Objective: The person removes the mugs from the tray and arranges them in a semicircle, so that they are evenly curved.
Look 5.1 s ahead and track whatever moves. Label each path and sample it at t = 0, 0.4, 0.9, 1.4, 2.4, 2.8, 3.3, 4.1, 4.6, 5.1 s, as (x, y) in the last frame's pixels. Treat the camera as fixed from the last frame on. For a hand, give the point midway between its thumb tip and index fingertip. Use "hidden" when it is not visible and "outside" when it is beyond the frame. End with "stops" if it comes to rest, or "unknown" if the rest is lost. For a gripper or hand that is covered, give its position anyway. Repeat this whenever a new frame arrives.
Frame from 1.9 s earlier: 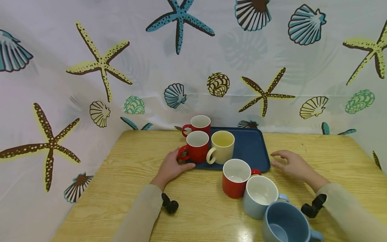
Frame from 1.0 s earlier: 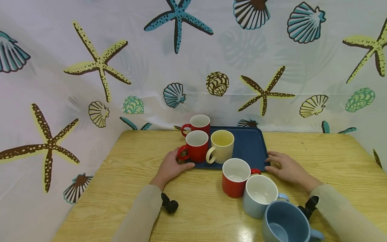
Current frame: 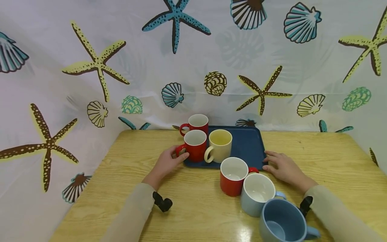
red mug with white interior: (195, 145) (195, 145) (196, 145) (196, 145) (196, 145) (195, 144) (190, 149) (191, 161) (197, 173) (204, 176)
left hand: (177, 147) (176, 142) (175, 143) (176, 145) (176, 142) (173, 145) (167, 149) (167, 160) (172, 170) (177, 173)

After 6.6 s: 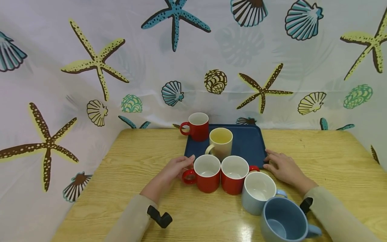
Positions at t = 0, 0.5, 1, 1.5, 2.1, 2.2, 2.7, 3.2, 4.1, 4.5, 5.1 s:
pale yellow mug: (221, 143) (221, 143) (221, 143) (221, 143) (221, 144) (221, 144) (216, 142) (208, 139) (191, 141) (183, 146) (173, 155)
left hand: (185, 156) (190, 148) (195, 146) (201, 145) (200, 145) (200, 145) (195, 144) (186, 143) (172, 144) (163, 149) (152, 160)

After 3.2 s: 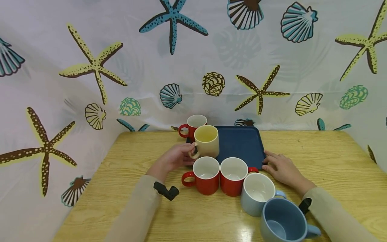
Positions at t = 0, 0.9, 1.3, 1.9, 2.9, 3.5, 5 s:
pale yellow mug: (207, 141) (190, 143) (182, 148) (172, 158) (160, 178) (172, 193) (186, 195)
left hand: (184, 145) (171, 147) (162, 152) (151, 163) (139, 182) (146, 197) (163, 195)

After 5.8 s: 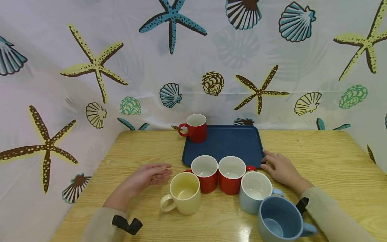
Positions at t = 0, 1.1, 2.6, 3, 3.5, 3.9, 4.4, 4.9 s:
left hand: (162, 162) (170, 137) (172, 127) (176, 124) (176, 125) (177, 125) (177, 126) (174, 124)

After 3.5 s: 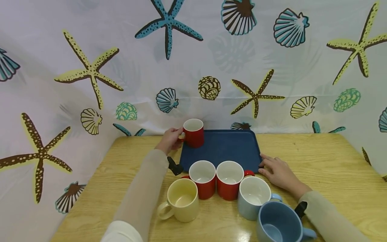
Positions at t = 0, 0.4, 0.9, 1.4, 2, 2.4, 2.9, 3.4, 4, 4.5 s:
red mug with white interior: (193, 133) (194, 133) (194, 133) (191, 130) (190, 132) (186, 135) (182, 139) (178, 144) (173, 150) (166, 155)
left hand: (173, 129) (174, 129) (174, 130) (171, 129) (169, 131) (165, 134) (162, 138) (157, 143) (151, 149) (144, 156)

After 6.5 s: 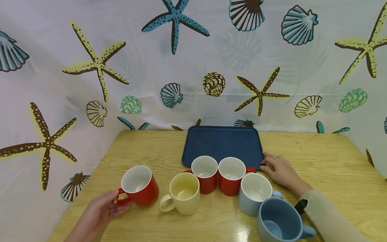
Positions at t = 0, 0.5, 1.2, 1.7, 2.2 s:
red mug with white interior: (140, 186) (136, 200) (150, 214) (160, 224) (167, 222)
left hand: (116, 187) (110, 201) unknown

